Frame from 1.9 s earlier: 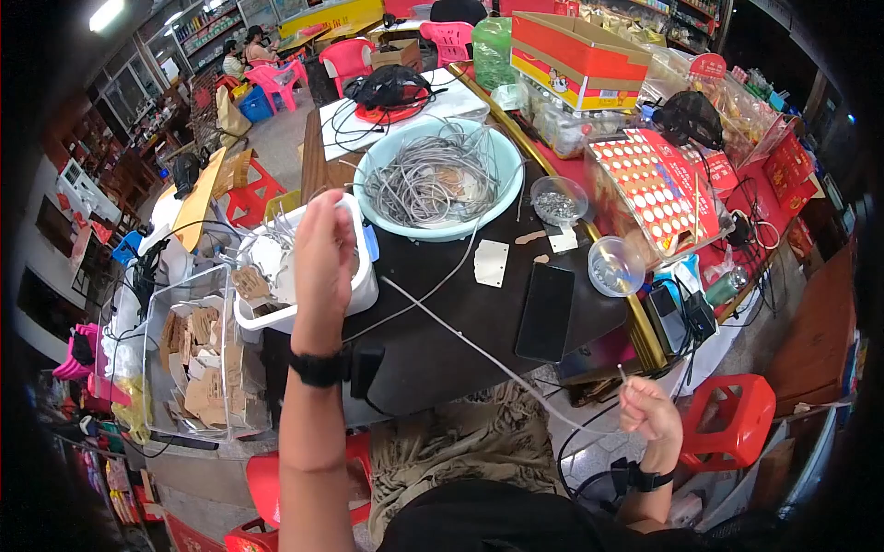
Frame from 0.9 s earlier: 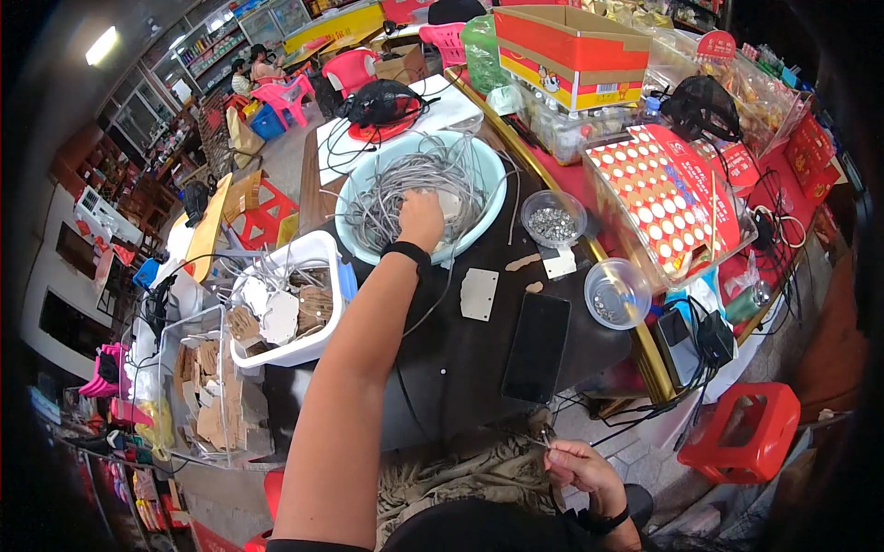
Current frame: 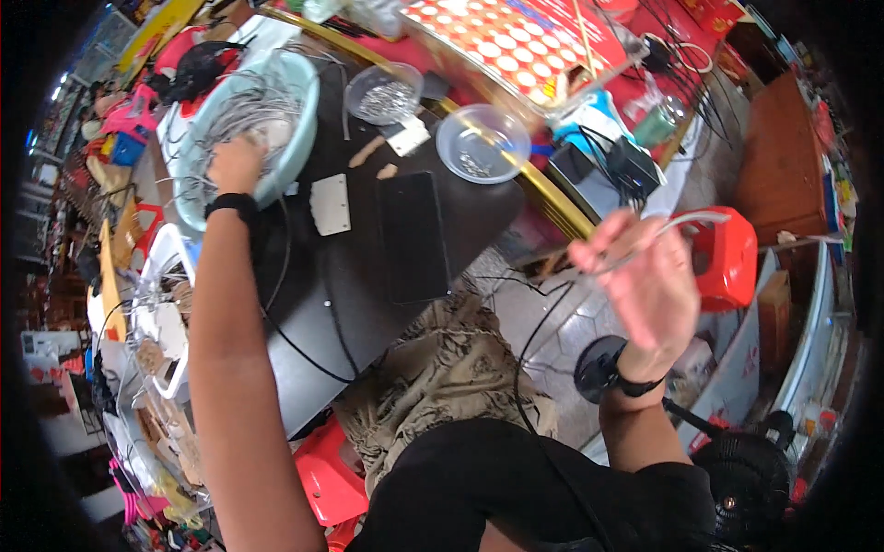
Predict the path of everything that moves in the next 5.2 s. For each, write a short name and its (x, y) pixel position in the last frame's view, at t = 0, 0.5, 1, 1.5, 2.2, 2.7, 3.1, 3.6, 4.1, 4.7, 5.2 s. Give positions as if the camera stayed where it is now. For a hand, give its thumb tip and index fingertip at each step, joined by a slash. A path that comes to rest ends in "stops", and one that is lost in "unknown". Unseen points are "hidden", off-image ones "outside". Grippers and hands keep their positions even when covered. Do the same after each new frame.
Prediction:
gray cord: (608, 266) (679, 234) (649, 258) (440, 263) (327, 340) (322, 321) (338, 356) (335, 377) (322, 370) stops
white and brown cardboard tag with holes: hidden (258, 138) (242, 139) (246, 220) (316, 372) (304, 366) (301, 382) (321, 384) (316, 381) stops
left hand: (264, 147)/(242, 149) (233, 131)/(225, 138) (224, 153)/(225, 156) (217, 245)/(212, 227) (303, 361)/(287, 329) (271, 379)/(305, 352) (293, 382)/(285, 366) (315, 378)/(306, 371) (316, 378)/(309, 377) stops
right hand: (672, 247)/(636, 252) (835, 278)/(842, 238) (770, 240)/(753, 232) (462, 287)/(436, 310) (323, 375)/(330, 374) (317, 352)/(323, 350) (342, 377)/(345, 379) (336, 372)/(335, 373) (326, 373)/(338, 370) stops

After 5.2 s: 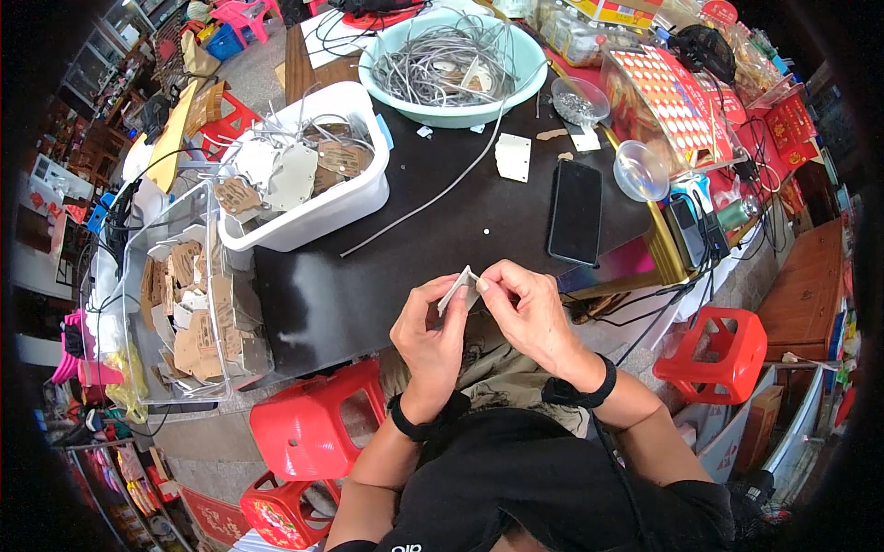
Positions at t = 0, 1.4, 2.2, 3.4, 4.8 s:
gray cord: (477, 279) (490, 287) (482, 282) (478, 276) (443, 227)
white and brown cardboard tag with holes: (459, 290) (461, 296) (454, 292) (462, 275) (340, 261)
left hand: (461, 292)/(455, 287) (463, 297)/(460, 289) (462, 291)/(451, 284) (467, 298)/(472, 285) (358, 287)/(367, 270)
right hand: (484, 284)/(488, 290) (486, 285)/(491, 283) (480, 281)/(487, 279) (489, 275)/(481, 269) (600, 170)/(590, 172)

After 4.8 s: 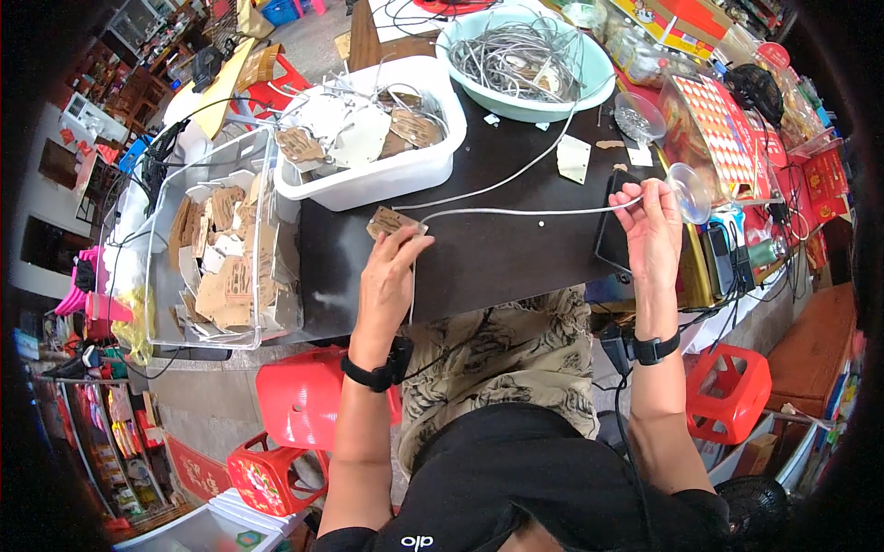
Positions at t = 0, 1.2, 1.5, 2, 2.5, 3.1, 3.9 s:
gray cord: (504, 211) (456, 245) (480, 254) (511, 259) (527, 260) (520, 275) (514, 280)
white and brown cardboard tag with holes: (395, 228) (399, 252) (400, 246) (414, 248) stops
left hand: (407, 258)/(420, 242) (477, 286)/(479, 289) (445, 282)/(458, 247) (494, 241)/(501, 230) (522, 237)/(523, 225) (515, 239)/(521, 230) (516, 243)/(520, 233)
right hand: (656, 185)/(646, 185) (471, 297)/(468, 296) (497, 269)/(492, 270) (519, 235)/(514, 224) (526, 222)/(512, 212) (526, 226)/(508, 216) (521, 226)/(504, 223)

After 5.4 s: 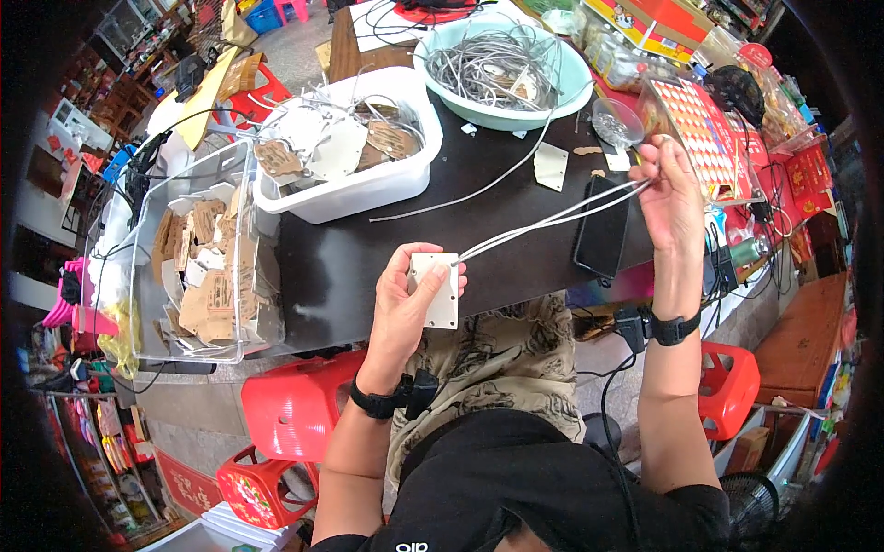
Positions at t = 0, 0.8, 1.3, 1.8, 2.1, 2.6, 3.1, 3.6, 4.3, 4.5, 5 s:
gray cord: (546, 222) (501, 329) (490, 300) (481, 292) (478, 295) (480, 288) (480, 282) (494, 309) (519, 264) (518, 262) (511, 276)
white and brown cardboard tag with holes: (437, 290) (465, 299) (466, 299) (462, 295) (461, 293) (464, 295) (465, 290) (455, 285) (451, 281) (448, 278) (432, 271)
left hand: (444, 265)/(441, 251) (464, 276)/(459, 254) (466, 286)/(477, 262) (455, 288)/(473, 257) (456, 285)/(469, 254) (458, 286)/(468, 253) (455, 283)/(451, 276) (437, 275)/(447, 271) (439, 280)/(438, 277) (436, 280)/(447, 277) (439, 282)/(434, 268)
right hand: (673, 143)/(658, 136) (487, 283)/(463, 254) (480, 278)/(469, 258) (466, 329)/(469, 249) (465, 338)/(463, 248) (466, 313)/(458, 249) (477, 306)/(464, 247) (503, 269)/(509, 246) (673, 112)/(649, 104) (666, 105)/(641, 95) (650, 160)/(631, 158)

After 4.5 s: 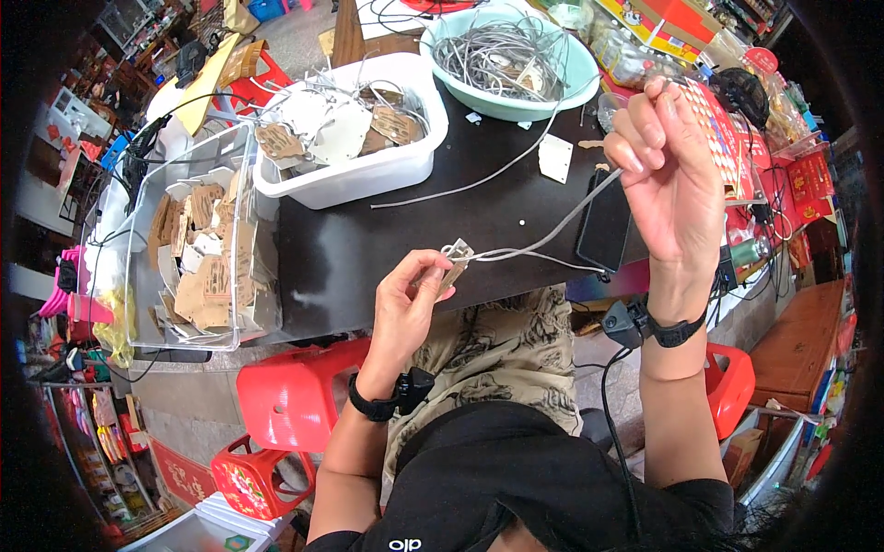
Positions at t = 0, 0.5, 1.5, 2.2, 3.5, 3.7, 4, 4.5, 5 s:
gray cord: (525, 251) (516, 265) (469, 266) (439, 271) (474, 216) (478, 232) (517, 222) (507, 214) (491, 198)
white and brown cardboard tag with holes: (452, 266) (436, 259) (431, 245) (426, 216) (434, 197) (418, 198) (431, 209) (457, 240) (476, 259)
left hand: (438, 269)/(450, 266) (441, 271)/(436, 256) (431, 262)/(431, 252) (421, 235)/(424, 227) (418, 218)/(425, 203) (402, 218)/(408, 205) (414, 228)/(416, 216) (446, 253)/(433, 241) (466, 267)/(464, 254)
right hand: (679, 100)/(655, 88) (661, 153)/(642, 151) (515, 267)/(510, 272) (482, 349)/(482, 345) (497, 250)/(493, 252) (540, 286)/(522, 272) (627, 314)/(605, 299) (579, 204)/(584, 200) (510, 235)/(497, 230)

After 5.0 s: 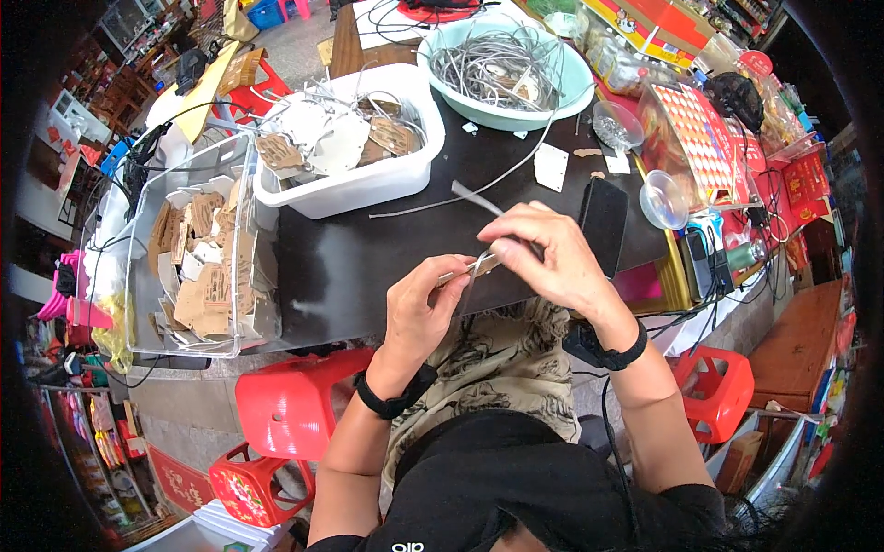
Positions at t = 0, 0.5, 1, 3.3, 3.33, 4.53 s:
gray cord: (486, 207) (480, 227) (487, 233) (519, 286) (519, 288) (524, 312)
white and brown cardboard tag with holes: (472, 268) (470, 273) (468, 282) (477, 282) (478, 283) (485, 291)
left hand: (462, 275)/(461, 263) (456, 273)/(467, 264) (453, 276)/(466, 273) (448, 272)/(455, 274) (450, 273)/(456, 275) (455, 279)/(460, 282)
right hand: (506, 243)/(493, 238) (501, 266)/(490, 253) (506, 267)/(489, 262) (502, 223)/(488, 224) (500, 229)/(486, 228) (490, 270)/(484, 265)

